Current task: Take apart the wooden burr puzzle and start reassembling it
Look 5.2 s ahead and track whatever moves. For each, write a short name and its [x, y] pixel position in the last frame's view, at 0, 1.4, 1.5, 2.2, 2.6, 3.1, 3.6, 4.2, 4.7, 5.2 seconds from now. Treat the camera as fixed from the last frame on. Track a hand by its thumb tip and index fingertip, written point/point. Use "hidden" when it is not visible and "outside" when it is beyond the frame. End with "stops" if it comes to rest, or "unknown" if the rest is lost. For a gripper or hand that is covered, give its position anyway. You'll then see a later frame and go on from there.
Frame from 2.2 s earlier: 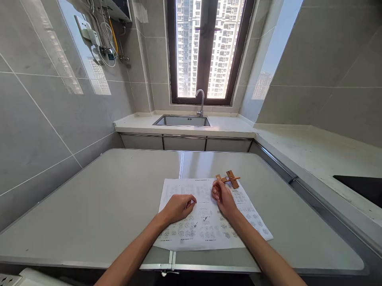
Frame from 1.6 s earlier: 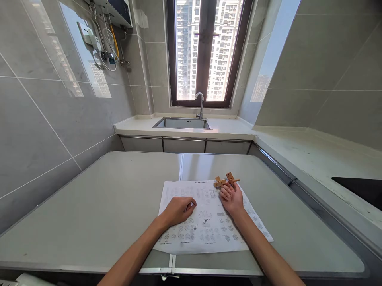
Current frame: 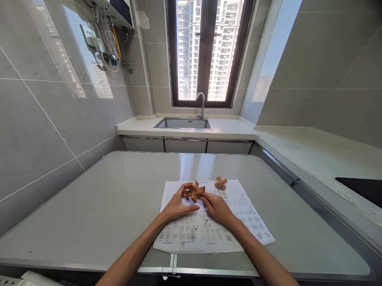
flat wooden slat with closed slot: [195, 191] [193, 199] [193, 199] [193, 199] [193, 199] [193, 199] [197, 187] [197, 187] [186, 179] [178, 178]
flat notched wooden slat: [199, 192] [198, 197] [198, 197] [198, 197] [198, 198] [198, 198] [200, 189] [200, 190] [201, 184] [193, 212]
flat notched wooden slat: [194, 191] [191, 198] [192, 198] [192, 198] [192, 198] [191, 197] [196, 190] [196, 191] [186, 181] [178, 178]
left hand: [198, 208]/[194, 183] [198, 213]/[195, 189] [198, 212]/[195, 189] [197, 211]/[195, 189] [197, 210]/[194, 189] [198, 211]/[194, 186] [198, 204]/[192, 181] [192, 192]/[191, 202] [184, 184]/[184, 191] [181, 181]/[180, 188]
right hand: [202, 198]/[199, 203] [201, 198]/[201, 200] [201, 199]/[201, 200] [202, 198]/[200, 199] [201, 199]/[200, 201] [201, 198]/[200, 200] [205, 191]/[203, 193] [205, 193]/[202, 194] [208, 189]/[206, 193] [199, 200]/[200, 205]

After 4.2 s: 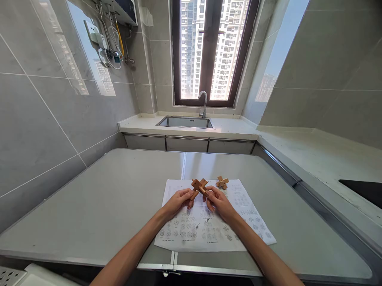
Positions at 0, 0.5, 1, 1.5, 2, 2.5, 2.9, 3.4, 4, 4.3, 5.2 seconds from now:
flat wooden slat with closed slot: [198, 186] [188, 177] [179, 176] [188, 181] [196, 190] [199, 187] [200, 187] [199, 186] [202, 185] [209, 182] [207, 187]
flat notched wooden slat: [202, 189] [202, 183] [195, 210] stops
flat notched wooden slat: [198, 189] [187, 179] [180, 177] [189, 181] [196, 191] [196, 190] [196, 191] [197, 192] [197, 192] [196, 190] [192, 195]
left hand: [194, 190]/[192, 200] [185, 182]/[185, 189] [182, 179]/[181, 187] [189, 185]/[187, 192] [196, 193]/[191, 200] [196, 194]/[188, 202] [195, 194]/[189, 203] [197, 196]/[188, 204] [196, 197]/[187, 204] [195, 194]/[187, 202] [191, 199]/[186, 203]
right hand: [206, 192]/[203, 192] [209, 188]/[208, 192] [201, 198]/[201, 204] [200, 199]/[199, 202] [202, 198]/[201, 200] [204, 193]/[206, 198] [205, 192]/[207, 198] [204, 194]/[208, 200] [207, 192]/[211, 198] [212, 188]/[215, 195] [216, 183]/[217, 195]

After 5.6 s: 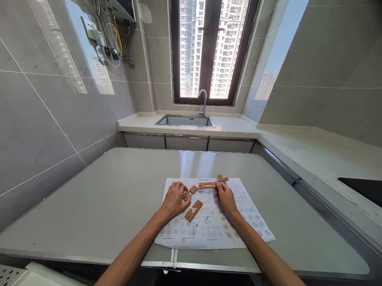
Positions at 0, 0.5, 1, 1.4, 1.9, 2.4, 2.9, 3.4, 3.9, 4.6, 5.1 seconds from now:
flat wooden slat with closed slot: [207, 185] [209, 184] [203, 196] [200, 200] [198, 200] [191, 191] [184, 183] stops
flat notched wooden slat: [193, 211] [195, 208] hidden hidden hidden hidden hidden [164, 187] stops
flat notched wooden slat: [190, 192] [191, 192] [192, 192] [192, 192] [193, 198] [185, 194] [177, 190] [171, 186] stops
left hand: [189, 196]/[188, 193] [200, 226]/[204, 199] [191, 196]/[193, 191] [193, 195]/[194, 189] [200, 214]/[203, 194] [192, 198]/[196, 188] [181, 190]/[185, 182] [188, 195]/[193, 187] [194, 201]/[199, 196] [194, 202]/[199, 197] [190, 197]/[194, 189]
right hand: [216, 181]/[217, 192] [218, 180]/[219, 191] [209, 185]/[213, 197] [205, 190]/[203, 192] [203, 192]/[202, 191] [202, 194]/[200, 193] [202, 194]/[200, 195] [202, 194]/[200, 196] stops

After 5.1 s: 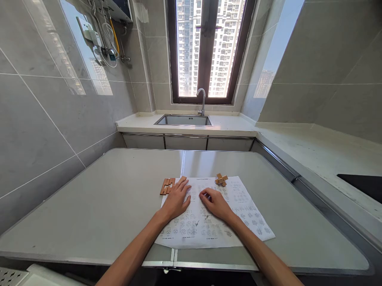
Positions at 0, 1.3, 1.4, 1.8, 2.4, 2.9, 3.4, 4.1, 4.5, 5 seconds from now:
small blocky wooden burr puzzle: [221, 180] [222, 179] [222, 179] [218, 178] [192, 197] [194, 196] [197, 198] stops
left hand: [190, 196]/[194, 189] [193, 199]/[198, 201] [193, 199]/[198, 201] [193, 200]/[197, 201] [200, 207]/[201, 190] [201, 211]/[198, 191] [201, 212]/[200, 193] [202, 211]/[203, 194] [202, 216]/[201, 195] [204, 211]/[197, 195]
right hand: [201, 195]/[200, 198] [214, 182]/[220, 178] [215, 183]/[222, 177] [214, 184]/[216, 179] [201, 201]/[201, 201] [202, 199]/[199, 196] [199, 204]/[195, 204] [200, 205]/[202, 212] [197, 207]/[195, 206] [199, 206]/[198, 204]

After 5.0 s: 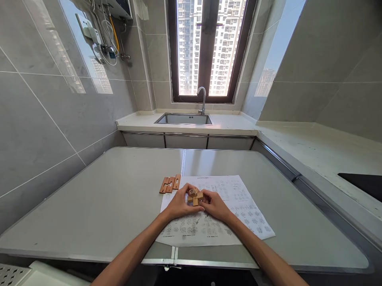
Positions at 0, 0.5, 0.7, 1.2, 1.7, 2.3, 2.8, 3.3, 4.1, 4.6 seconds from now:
small blocky wooden burr puzzle: [196, 197] [196, 194] [198, 193] [198, 196] [196, 197] [196, 197] [199, 194] [197, 187] stops
left hand: [204, 210]/[197, 194] [203, 207]/[199, 190] [199, 195]/[198, 188] [195, 190]/[196, 191] [195, 192]/[195, 193] [196, 193]/[196, 194] [196, 191]/[196, 190] [189, 181]/[189, 181] [191, 184]/[192, 183] [194, 186]/[193, 198]
right hand: [199, 204]/[199, 202] [201, 200]/[202, 197] [202, 198]/[203, 195] [203, 197]/[202, 193] [199, 194]/[199, 193] [199, 195]/[200, 195] [196, 203]/[196, 190] [200, 193]/[204, 183] [197, 201]/[197, 192] [201, 196]/[199, 195]

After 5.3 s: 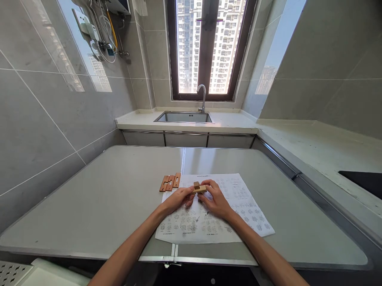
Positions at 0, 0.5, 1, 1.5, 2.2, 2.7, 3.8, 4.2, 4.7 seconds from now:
small blocky wooden burr puzzle: [199, 188] [198, 186] [198, 187] [198, 189] [198, 193] [197, 195] [194, 197] [192, 196] [189, 192]
left hand: [194, 186]/[190, 200] [195, 190]/[190, 198] [195, 187]/[192, 201] [201, 197]/[197, 204] [196, 198]/[186, 203] [198, 208]/[191, 197] [200, 209]/[199, 188] [198, 203]/[196, 189] [193, 196]/[191, 184]
right hand: [200, 195]/[199, 193] [201, 194]/[201, 196] [201, 193]/[197, 192] [202, 192]/[202, 195] [209, 193]/[216, 194] [204, 198]/[209, 197] [203, 204]/[201, 200] [203, 204]/[200, 200] [202, 199]/[198, 197]

